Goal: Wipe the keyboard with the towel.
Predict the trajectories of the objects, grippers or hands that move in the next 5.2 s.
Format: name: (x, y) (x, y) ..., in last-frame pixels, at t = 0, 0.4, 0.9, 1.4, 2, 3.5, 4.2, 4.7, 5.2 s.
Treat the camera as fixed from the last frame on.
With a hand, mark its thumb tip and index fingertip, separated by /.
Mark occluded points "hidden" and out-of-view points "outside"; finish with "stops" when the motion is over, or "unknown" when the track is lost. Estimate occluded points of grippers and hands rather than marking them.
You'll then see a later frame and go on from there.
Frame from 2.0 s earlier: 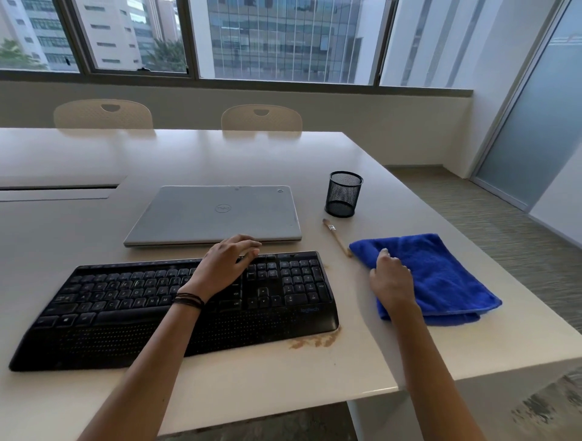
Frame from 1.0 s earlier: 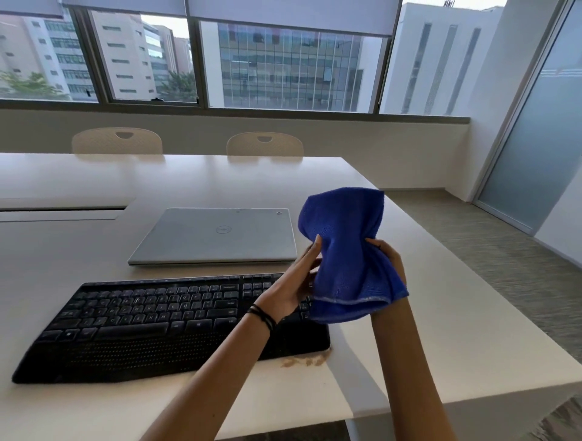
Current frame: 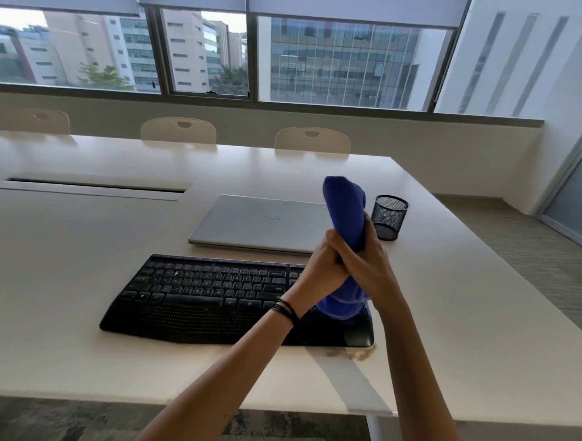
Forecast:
blue towel: (346, 238) (346, 234) (312, 260) (292, 273) (227, 267) (209, 296) (308, 285) (313, 282) (278, 287)
left hand: (354, 234)/(346, 228) (346, 282)/(353, 242) (230, 248)/(242, 249) (160, 233)/(172, 229) (154, 240)/(163, 236) (174, 247)/(179, 232) stops
right hand: (328, 226)/(351, 207) (349, 220)/(352, 196) (297, 253)/(293, 230) (266, 272)/(265, 246) (196, 273)/(197, 244) (188, 325)/(172, 295) (288, 297)/(281, 267) (289, 277)/(290, 255) (262, 310)/(250, 275)

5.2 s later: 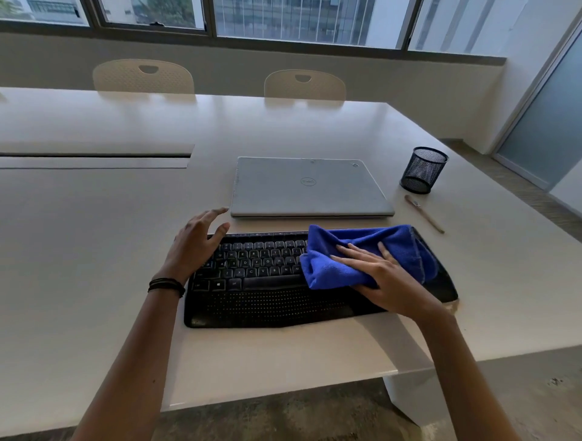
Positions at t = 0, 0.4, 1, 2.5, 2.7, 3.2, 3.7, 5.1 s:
blue towel: (366, 256) (405, 244) (297, 254) (393, 247) (358, 246) (290, 262) (305, 233) (409, 246)
left hand: (227, 225)/(226, 208) (225, 224)/(224, 208) (224, 224)/(224, 208) (226, 224)/(227, 210) (228, 224)/(229, 210) (228, 225)/(229, 210) (234, 197)/(260, 196) (292, 199)/(312, 196)
right hand: (347, 281)/(333, 247) (377, 247)/(369, 222) (283, 271)/(252, 246) (373, 255)/(355, 225) (338, 252)/(321, 223) (272, 273)/(248, 246) (321, 207)/(323, 185) (408, 230)/(422, 210)

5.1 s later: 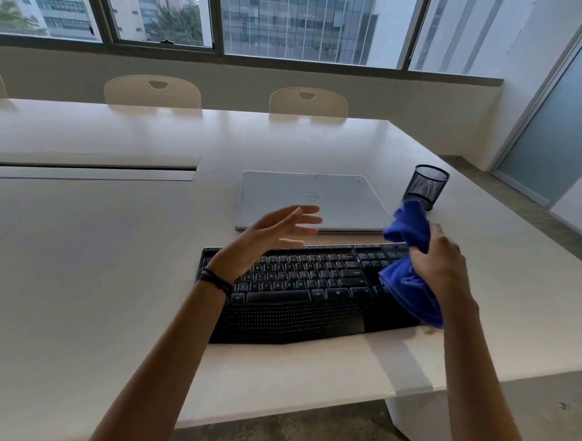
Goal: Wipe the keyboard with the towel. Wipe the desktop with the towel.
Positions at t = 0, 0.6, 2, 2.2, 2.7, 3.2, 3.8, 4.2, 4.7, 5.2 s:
blue towel: (412, 264) (333, 278) (300, 315) (330, 305) (388, 270) (518, 288) (521, 305) (495, 308) (460, 282) (448, 273)
black keyboard: (323, 293) (323, 293) (323, 293) (323, 293) (314, 292) (324, 292) (322, 274) (326, 264) (332, 248) (328, 226)
left hand: (297, 215)/(316, 212) (218, 230)/(226, 224) (232, 223)/(240, 216) (255, 235)/(262, 225) (325, 314)/(336, 281) (339, 333)/(350, 307) (332, 311)/(349, 294) (337, 289)/(346, 280) (343, 251)/(339, 246) (338, 212)/(336, 206)
right hand: (411, 247)/(425, 228) (322, 265)/(333, 232) (310, 308)/(271, 296) (347, 301)/(310, 283) (399, 266)/(381, 236) (533, 279)/(522, 251) (534, 294)/(534, 268) (492, 299)/(494, 275) (461, 273)/(454, 254) (451, 268)/(443, 245)

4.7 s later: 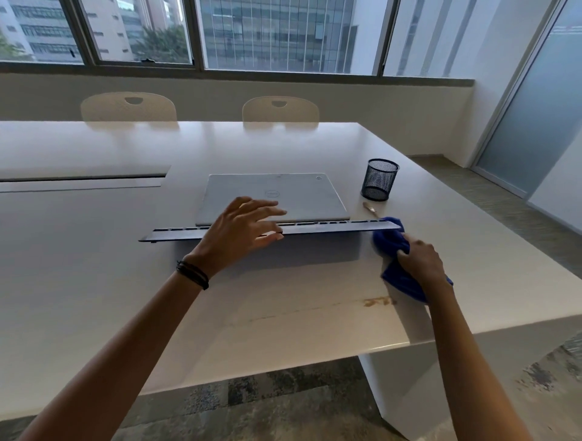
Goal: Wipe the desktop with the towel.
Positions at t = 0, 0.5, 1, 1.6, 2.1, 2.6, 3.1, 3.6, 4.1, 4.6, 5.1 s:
blue towel: (403, 261) (394, 254) (386, 290) (385, 290) (272, 310) (264, 268) (184, 318) (222, 342) (366, 328) (445, 319) (352, 298)
black keyboard: (273, 233) (269, 214) (269, 213) (270, 214) (271, 215) (270, 214) (274, 214) (271, 216) stops
left hand: (280, 233)/(279, 230) (276, 200)/(276, 195) (275, 193)/(278, 188) (275, 195)/(278, 193) (272, 195)/(278, 193) (271, 193)/(278, 193) (271, 192)/(278, 193) (272, 194)/(278, 194) (272, 196)/(276, 195) (271, 202)/(276, 200) (271, 210)/(277, 197)
right hand: (403, 252)/(398, 236) (395, 248)/(389, 228) (383, 283)/(367, 262) (385, 281)/(379, 256) (262, 299)/(254, 273) (260, 258)/(256, 236) (159, 307)/(145, 296) (235, 328)/(195, 342) (373, 313)/(342, 318) (462, 321)/(430, 291) (336, 293)/(333, 267)

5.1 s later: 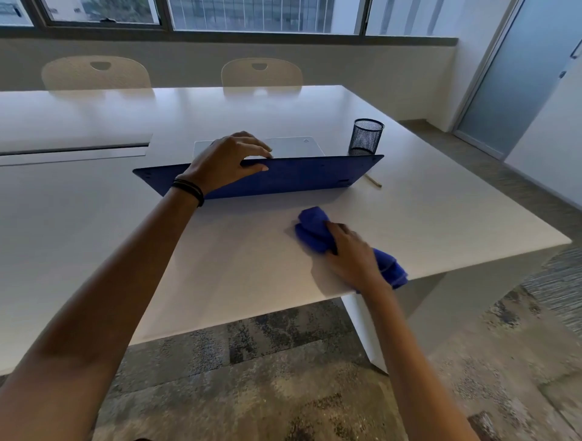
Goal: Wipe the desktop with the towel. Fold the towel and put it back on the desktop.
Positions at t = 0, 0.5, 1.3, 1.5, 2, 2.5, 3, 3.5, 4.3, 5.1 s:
blue towel: (344, 247) (270, 280) (416, 270) (436, 248) (420, 284) (431, 325) (474, 305) (444, 232) (428, 192) (479, 157)
black keyboard: (264, 176) (262, 181) (264, 198) (263, 206) (265, 221) (265, 227) (258, 235) stops
left hand: (265, 168)/(269, 155) (264, 174)/(278, 159) (263, 210)/(282, 195) (250, 223)/(282, 206) (248, 251)/(285, 235) (257, 251)/(296, 240) (307, 255)/(328, 241) (403, 226)/(413, 193) (412, 163)/(420, 159) (440, 126)/(450, 120)
right hand: (329, 244)/(325, 221) (262, 294)/(242, 269) (431, 286)/(432, 253) (446, 256)/(459, 222) (421, 298)/(436, 270) (442, 329)/(449, 302) (477, 309)/(478, 284) (445, 231)/(472, 205) (436, 194)/(448, 165) (480, 170)/(484, 165)

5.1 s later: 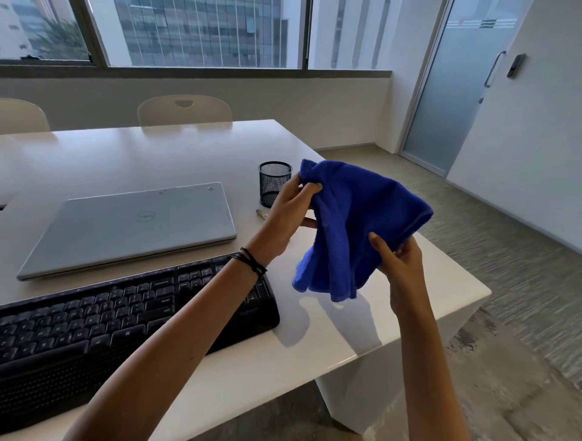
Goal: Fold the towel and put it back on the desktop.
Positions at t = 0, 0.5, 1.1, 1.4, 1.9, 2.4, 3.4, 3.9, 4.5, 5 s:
blue towel: (355, 225) (348, 227) (361, 233) (360, 245) (361, 269) (352, 280) (344, 279) (353, 280) stops
left hand: (316, 183)/(325, 177) (291, 177)/(299, 172) (294, 183)/(287, 174) (299, 207)/(314, 201) (303, 256)/(306, 226) (301, 266)/(297, 244) (286, 246)/(290, 242) (326, 270)/(333, 257) (339, 292)/(345, 265) (340, 295)/(344, 266)
right hand: (371, 232)/(378, 222) (402, 213)/(405, 203) (425, 215)/(441, 219) (425, 227)/(415, 204) (400, 221)/(398, 211) (388, 227)/(387, 229) (366, 217)/(372, 226) (404, 228)/(395, 236) (384, 255)/(392, 268) (413, 260)/(415, 262)

